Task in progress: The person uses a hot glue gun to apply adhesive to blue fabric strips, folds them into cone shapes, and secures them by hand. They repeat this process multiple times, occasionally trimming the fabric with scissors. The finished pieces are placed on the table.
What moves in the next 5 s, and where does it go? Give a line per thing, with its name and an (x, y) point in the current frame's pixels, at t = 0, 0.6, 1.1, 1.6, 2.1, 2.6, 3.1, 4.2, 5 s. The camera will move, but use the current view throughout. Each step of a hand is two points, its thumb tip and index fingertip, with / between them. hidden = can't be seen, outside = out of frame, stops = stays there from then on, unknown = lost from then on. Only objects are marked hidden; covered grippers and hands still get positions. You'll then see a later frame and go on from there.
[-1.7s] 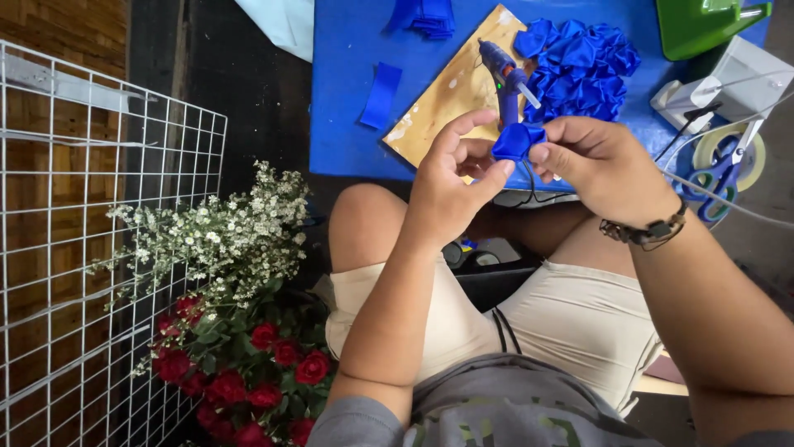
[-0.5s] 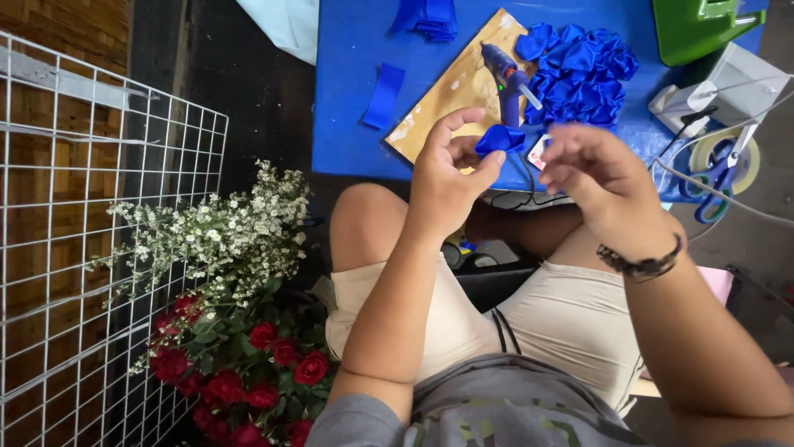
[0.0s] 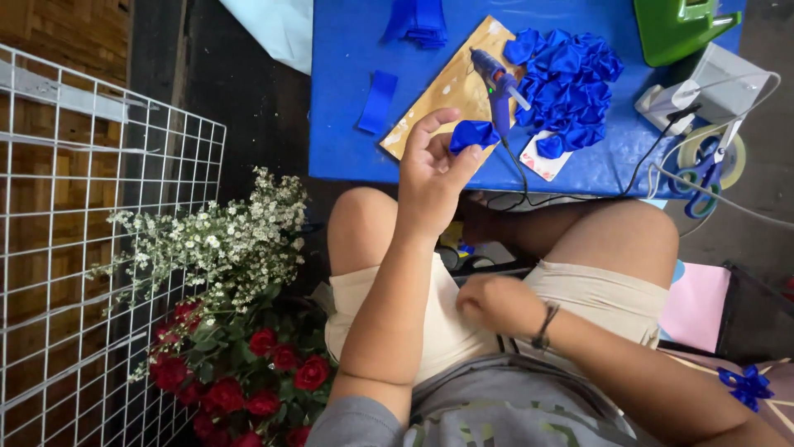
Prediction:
folded blue satin petal: (473, 135) (520, 170) hidden hidden hidden hidden hidden hidden hidden
blue satin ribbon strip: (377, 102) (377, 102) (377, 102) (378, 103) (372, 105) (432, 114) stops
blue hot glue gun: (498, 82) (498, 82) (498, 82) (498, 82) (499, 75) (495, 75) (484, 102) (483, 105) (484, 115)
left hand: (482, 148)/(460, 111) (526, 191)/(515, 140) (462, 142)/(447, 116) (380, 148)/(377, 128) (367, 136)/(366, 129) (447, 146)/(444, 139) (432, 154)/(434, 125) stops
right hand: (463, 300)/(462, 301) (532, 182)/(529, 177) (561, 163)/(562, 158) (527, 144)/(525, 138) (480, 107)/(497, 107) (481, 100)/(494, 103) (479, 126)/(495, 131) (475, 130)/(495, 131) (479, 138)/(500, 141)

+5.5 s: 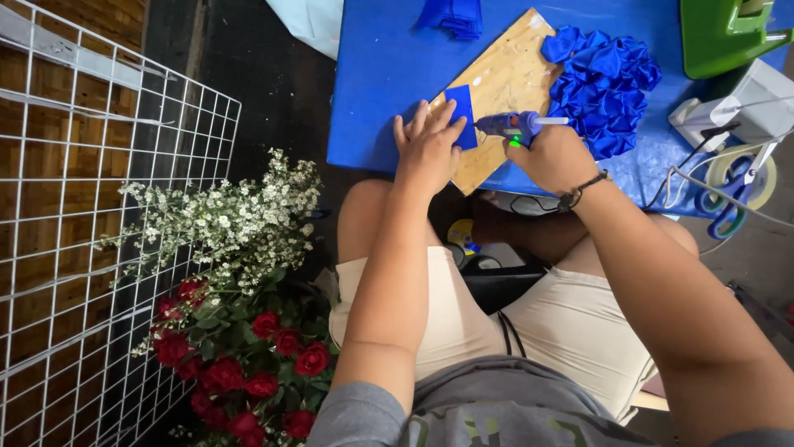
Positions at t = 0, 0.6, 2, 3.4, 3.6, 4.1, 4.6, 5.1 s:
blue satin ribbon strip: (462, 113) (462, 117) (470, 158) (459, 148) (467, 151) (469, 150) (485, 142) (496, 141)
blue hot glue gun: (515, 125) (566, 80) (524, 84) stops
left hand: (455, 150)/(463, 121) (454, 147)/(468, 112) (469, 144)/(485, 106) (444, 138)/(467, 136) (453, 146)/(479, 143) (454, 145)/(473, 148) (470, 136)/(471, 140) (488, 136)/(467, 103)
right hand: (502, 151)/(534, 155) (546, 108)/(547, 111) (489, 149)/(485, 138) (487, 158)/(477, 150) (487, 159)/(477, 152) (506, 167)/(486, 145) (537, 199)/(527, 184) (516, 177)/(513, 167)

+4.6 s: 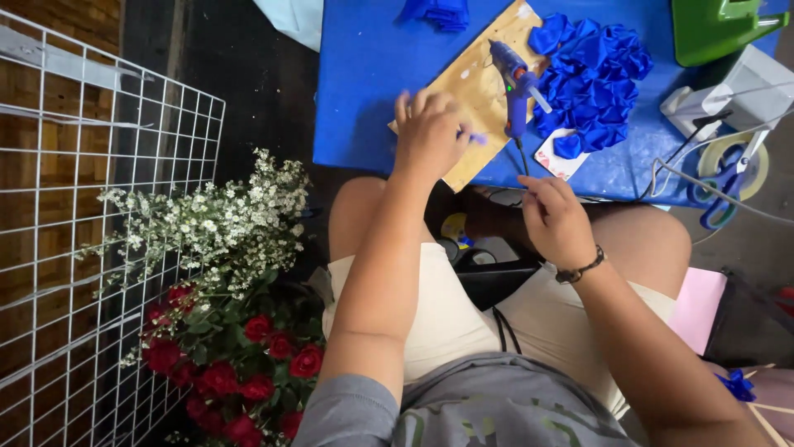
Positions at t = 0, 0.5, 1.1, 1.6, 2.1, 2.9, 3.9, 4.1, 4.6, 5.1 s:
blue satin ribbon strip: (475, 138) (486, 137) (491, 135) (494, 135) (495, 132) (492, 131) (511, 140) (514, 146) (510, 148) (502, 152)
left hand: (460, 131)/(461, 136) (477, 133)/(455, 99) (491, 146)/(467, 103) (494, 148)/(470, 100) (504, 158)/(467, 88) (495, 158)/(464, 88) (504, 166)/(480, 92) (500, 171)/(488, 94) (500, 174)/(490, 94) (513, 171)/(497, 106)
right hand: (530, 195)/(520, 179) (507, 174)/(504, 164) (516, 155)/(522, 138) (515, 154)/(518, 150) (512, 156)/(515, 157) (518, 166)/(514, 159) (515, 162)/(527, 162) (517, 166)/(530, 161) (538, 130)/(535, 112) (538, 146)/(528, 147)

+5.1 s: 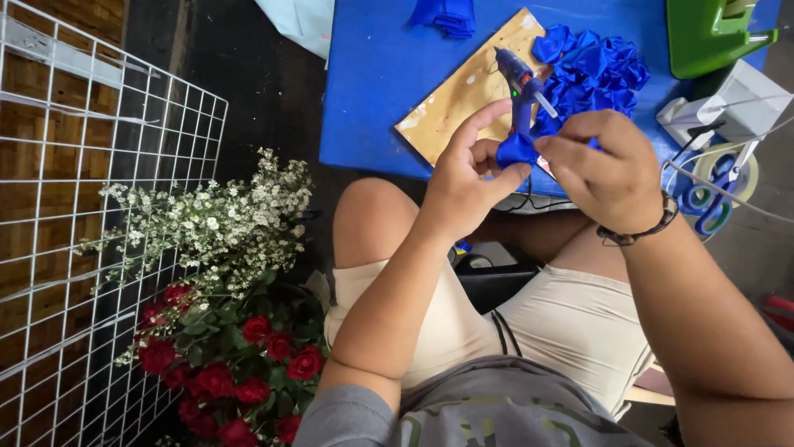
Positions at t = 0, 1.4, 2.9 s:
blue satin ribbon strip: (517, 150) (530, 152) (569, 227)
left hand: (528, 168)/(513, 105) (531, 169)/(515, 107) (584, 257)/(571, 198)
right hand: (553, 145)/(543, 145) (540, 157)/(546, 157) (590, 226)/(572, 224)

